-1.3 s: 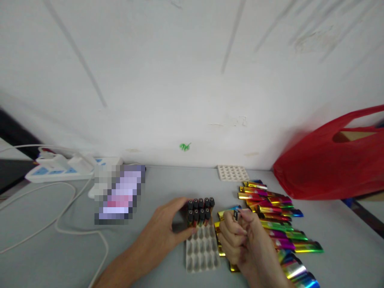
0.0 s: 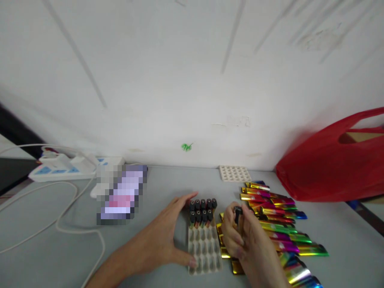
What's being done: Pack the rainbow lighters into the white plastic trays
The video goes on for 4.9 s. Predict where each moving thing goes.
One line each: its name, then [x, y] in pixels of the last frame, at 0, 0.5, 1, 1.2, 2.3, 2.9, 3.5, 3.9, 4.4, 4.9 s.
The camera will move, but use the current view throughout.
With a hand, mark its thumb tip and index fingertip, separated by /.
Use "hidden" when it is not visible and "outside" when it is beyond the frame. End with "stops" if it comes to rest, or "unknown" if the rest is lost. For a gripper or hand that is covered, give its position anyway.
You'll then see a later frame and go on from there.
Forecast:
white plastic tray: [204, 246] [203, 247] [202, 247] [202, 248] [198, 253] [204, 246] stops
gold rainbow lighter: [238, 218] [202, 239] [200, 237] [200, 240] [193, 237] [194, 232] stops
left hand: [196, 267]/[197, 194] [198, 263]/[197, 196] [199, 264]/[198, 197] [200, 266]/[199, 198] [200, 264]/[200, 199] [197, 265]/[200, 199] [197, 265]/[201, 201] stops
right hand: [238, 203]/[230, 223] [209, 243]/[205, 236] [202, 251]/[199, 235] [205, 249]/[200, 237] [199, 246]/[191, 229] [233, 220]/[230, 209] [224, 213]/[234, 206] [222, 211]/[234, 200] [252, 202]/[233, 195] [241, 205]/[234, 188]

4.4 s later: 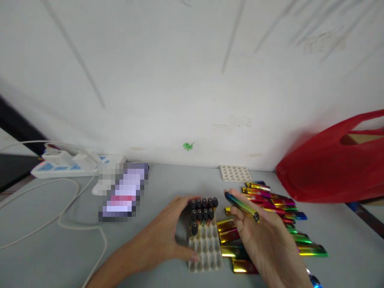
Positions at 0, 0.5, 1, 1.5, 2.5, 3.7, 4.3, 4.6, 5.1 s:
blue-gold rainbow lighter: [242, 206] [240, 211] [240, 213] [241, 221] [241, 222] [204, 234] [204, 233] [200, 229] [200, 229]
right hand: [253, 202]/[234, 194] [242, 204]/[235, 187] [248, 200]/[228, 208] [244, 205]/[242, 240] [241, 207]/[245, 239] [206, 243]/[199, 231] [207, 241]/[203, 225] [217, 230]/[212, 219] [232, 228]/[225, 225]

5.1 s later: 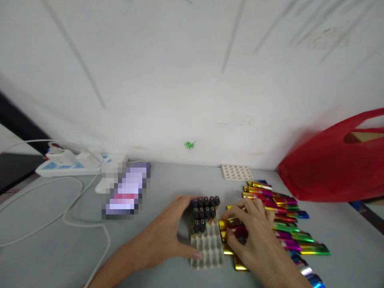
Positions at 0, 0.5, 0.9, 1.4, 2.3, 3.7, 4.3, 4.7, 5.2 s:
magenta-gold rainbow lighter: [235, 232] [235, 231] [235, 230] [242, 208] [242, 226] [240, 220] [237, 223] [236, 222] [240, 223]
right hand: [233, 226]/[226, 223] [228, 225]/[228, 222] [231, 234]/[226, 229] [238, 212]/[235, 208] [237, 206]/[231, 224] [240, 205]/[241, 235] [239, 204]/[234, 238] [237, 206]/[235, 235] [237, 208]/[243, 237]

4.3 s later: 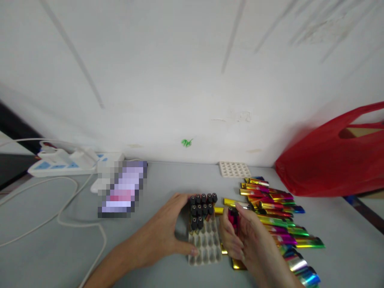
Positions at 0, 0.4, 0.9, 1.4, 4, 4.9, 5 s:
white plastic tray: [204, 239] [204, 239] [204, 239] [204, 240] [200, 230] [201, 233] [201, 233]
magenta-gold rainbow lighter: [233, 220] [233, 219] [236, 220] [225, 218] [201, 216] stops
blue-gold rainbow lighter: [225, 249] [225, 249] [225, 249] [225, 249] [237, 219] stops
left hand: [196, 257]/[202, 199] [196, 256]/[202, 199] [197, 257]/[201, 198] [197, 257]/[203, 199] [197, 254]/[190, 184] unknown
right hand: [235, 201]/[231, 234] [234, 202]/[232, 232] [234, 204]/[239, 234] [226, 217]/[215, 224] [238, 202]/[240, 211] [233, 203]/[221, 210] [234, 202]/[220, 209]

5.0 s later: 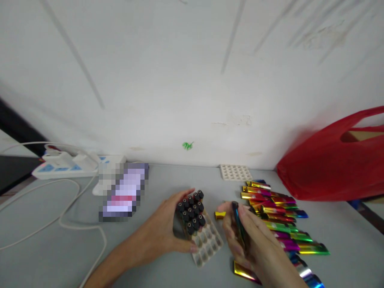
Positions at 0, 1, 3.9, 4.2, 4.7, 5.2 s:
blue-gold rainbow lighter: [238, 223] [238, 226] [196, 241] stops
magenta-gold rainbow lighter: [247, 273] [247, 273] [247, 273] [247, 273] [253, 273] [246, 217]
left hand: [199, 255]/[194, 191] [198, 266]/[195, 192] stops
right hand: [236, 205]/[221, 212] [235, 210]/[241, 242] [203, 250]/[199, 240] [232, 217]/[228, 218] [250, 271]/[248, 268] [250, 208]/[253, 219]

